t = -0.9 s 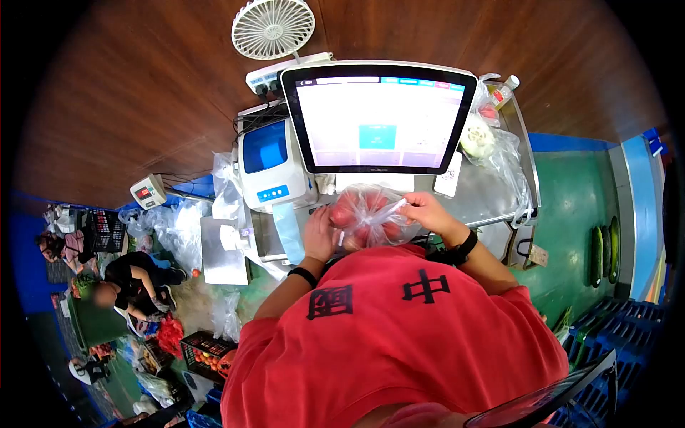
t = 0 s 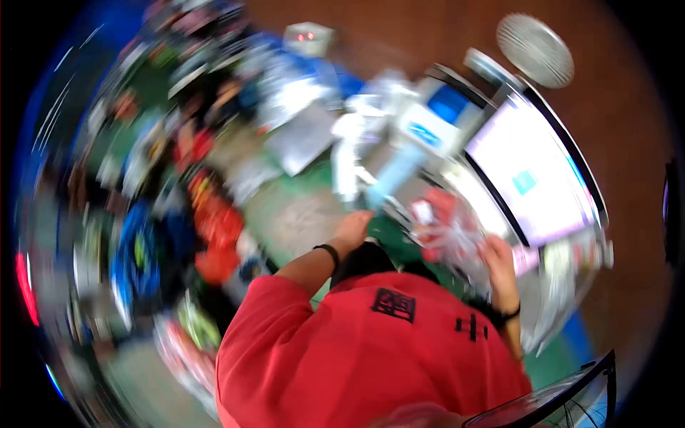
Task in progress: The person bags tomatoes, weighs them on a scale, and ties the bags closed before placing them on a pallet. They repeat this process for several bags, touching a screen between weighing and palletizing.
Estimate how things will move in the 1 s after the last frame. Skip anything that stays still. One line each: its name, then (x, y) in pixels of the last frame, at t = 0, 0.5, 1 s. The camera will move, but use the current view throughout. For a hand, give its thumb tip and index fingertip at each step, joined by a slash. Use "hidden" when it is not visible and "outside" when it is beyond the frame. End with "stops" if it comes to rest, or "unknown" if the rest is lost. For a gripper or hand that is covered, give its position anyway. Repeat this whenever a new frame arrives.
clear plastic bag of tomatoes: (446, 229) (406, 330) (271, 414)
left hand: (362, 227)/(369, 213) (308, 371)/(310, 371) (348, 419)/(350, 416)
right hand: (480, 243)/(482, 251) (416, 296)/(419, 300) (251, 399)/(258, 399)

